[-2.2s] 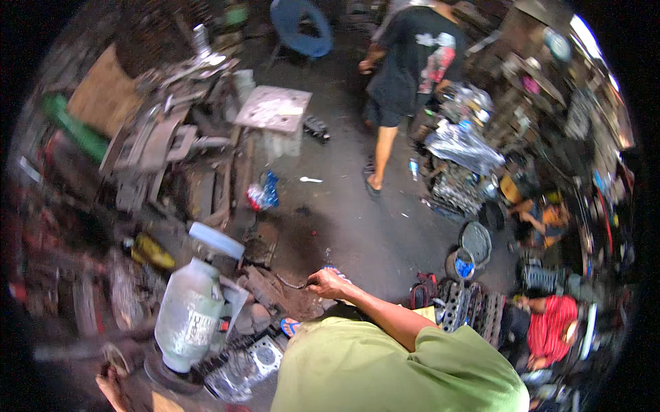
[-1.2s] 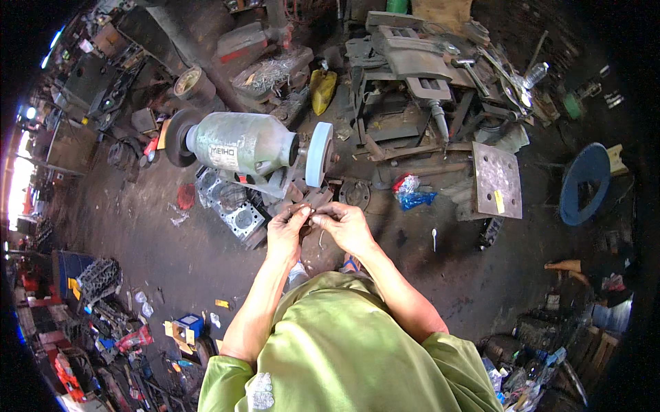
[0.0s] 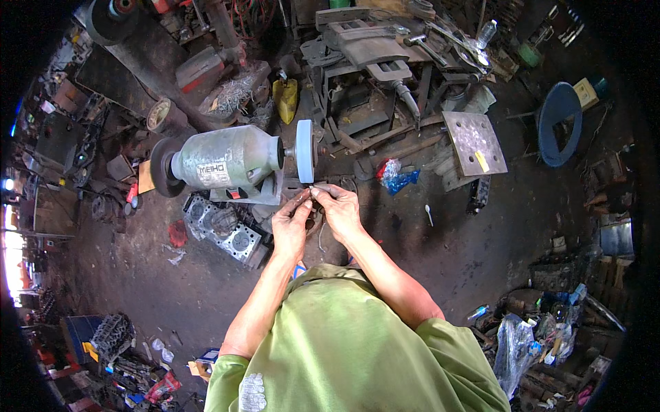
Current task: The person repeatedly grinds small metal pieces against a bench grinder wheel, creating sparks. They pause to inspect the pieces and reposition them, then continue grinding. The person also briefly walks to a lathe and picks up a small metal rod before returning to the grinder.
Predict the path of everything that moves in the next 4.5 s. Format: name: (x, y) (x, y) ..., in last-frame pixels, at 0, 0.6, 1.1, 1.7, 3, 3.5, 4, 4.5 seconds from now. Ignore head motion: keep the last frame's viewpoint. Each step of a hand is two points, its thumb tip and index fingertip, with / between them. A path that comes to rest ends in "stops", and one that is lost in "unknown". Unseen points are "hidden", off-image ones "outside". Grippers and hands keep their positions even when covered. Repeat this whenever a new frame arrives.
thin bent metal rod: (322, 222) (323, 222) (323, 220) (321, 221) (323, 221) (322, 224) (316, 229) (303, 234)
left hand: (309, 202)/(309, 192) (308, 201)/(307, 190) (310, 202)/(309, 189) (307, 204)/(305, 189) (307, 203)/(305, 189) (302, 211)/(302, 199) (296, 213)/(300, 211) (299, 235)/(297, 229)
right hand: (315, 190)/(310, 188) (313, 188)/(308, 186) (314, 186)/(309, 186) (313, 188)/(307, 185) (312, 187)/(306, 187) (310, 198)/(306, 197) (311, 215)/(307, 218) (308, 236)/(305, 239)

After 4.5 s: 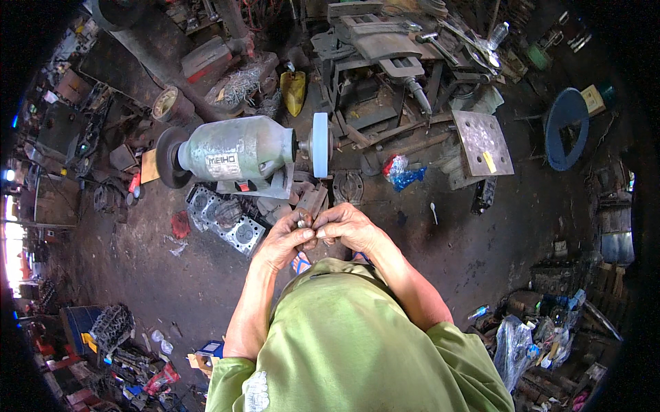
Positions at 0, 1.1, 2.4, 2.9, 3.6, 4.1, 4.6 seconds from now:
thin bent metal rod: (315, 230) (315, 231) (308, 226) (306, 225) (299, 243) (265, 283) (157, 333)
left hand: (311, 231)/(308, 224) (316, 233)/(313, 226) (308, 229)/(303, 221) (302, 230)/(292, 212) (280, 215)/(260, 194) (245, 312)/(246, 309) (158, 336)/(156, 321)
right hand: (320, 232)/(316, 235) (326, 225)/(319, 231) (315, 221)/(311, 232) (315, 222)/(312, 225) (307, 239)/(304, 240) (261, 278)/(259, 275) (154, 330)/(152, 330)

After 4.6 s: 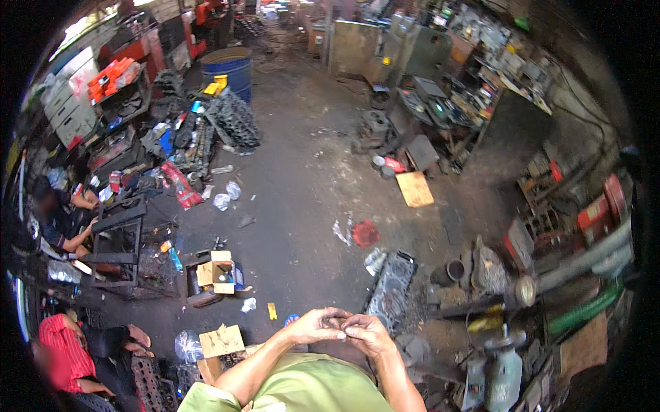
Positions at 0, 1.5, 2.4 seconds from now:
thin bent metal rod: (342, 329) (341, 169) (369, 91)
left hand: (344, 337)/(349, 316) (273, 91)/(274, 92) (296, 100)/(294, 103)
right hand: (350, 330)/(348, 325) (342, 164)/(346, 170) (368, 90)/(368, 92)

